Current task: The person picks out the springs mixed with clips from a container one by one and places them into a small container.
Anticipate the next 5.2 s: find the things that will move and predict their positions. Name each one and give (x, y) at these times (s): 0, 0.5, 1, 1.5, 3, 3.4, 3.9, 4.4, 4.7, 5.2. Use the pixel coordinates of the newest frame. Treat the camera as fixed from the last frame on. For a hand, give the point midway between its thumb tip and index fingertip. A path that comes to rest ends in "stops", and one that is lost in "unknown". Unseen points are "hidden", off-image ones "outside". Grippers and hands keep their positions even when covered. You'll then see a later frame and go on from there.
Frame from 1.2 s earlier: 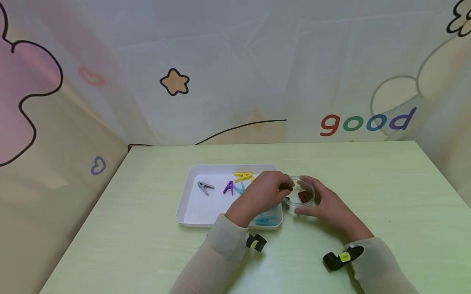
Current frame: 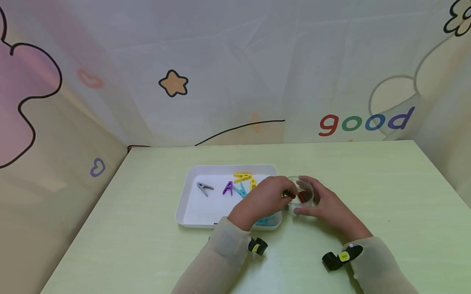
left hand: (294, 195) (293, 193) (288, 192) (281, 191) (262, 192) (259, 194) (254, 194) (249, 199) (246, 201) (243, 205)

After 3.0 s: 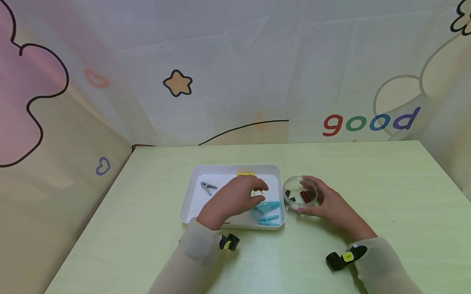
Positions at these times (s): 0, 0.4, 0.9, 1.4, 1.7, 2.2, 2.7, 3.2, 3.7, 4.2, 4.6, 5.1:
left hand: (266, 192) (262, 193) (258, 194) (252, 198) (250, 200) (247, 204) (243, 209) (239, 213) (237, 217) (235, 217) (235, 216) (236, 208)

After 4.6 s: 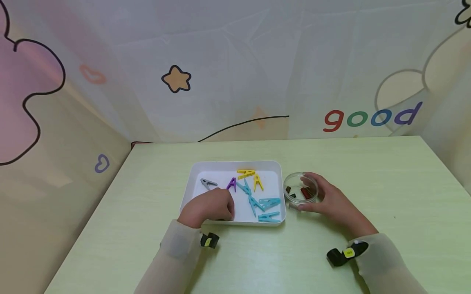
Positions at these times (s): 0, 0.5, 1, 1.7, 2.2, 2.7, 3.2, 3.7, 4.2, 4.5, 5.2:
thin red spring: hidden hidden (233, 196) (237, 194) (240, 193) (244, 192) (248, 190) (251, 188) (255, 185) (258, 184) (266, 184)
left hand: (235, 213) (236, 206) (240, 200) (247, 196) (249, 195) (255, 191) (258, 189) (261, 188) (265, 184) (267, 183) (275, 184)

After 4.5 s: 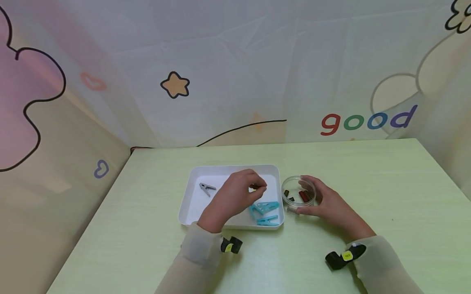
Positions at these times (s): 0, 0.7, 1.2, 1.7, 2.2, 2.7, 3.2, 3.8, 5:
thin red spring: (256, 187) (264, 187) (271, 188) (276, 190) (282, 190) (286, 192) (289, 194) (290, 197) (290, 198)
left hand: (266, 186) (273, 187) (280, 188) (285, 190) (289, 191) (292, 193) (294, 194) stops

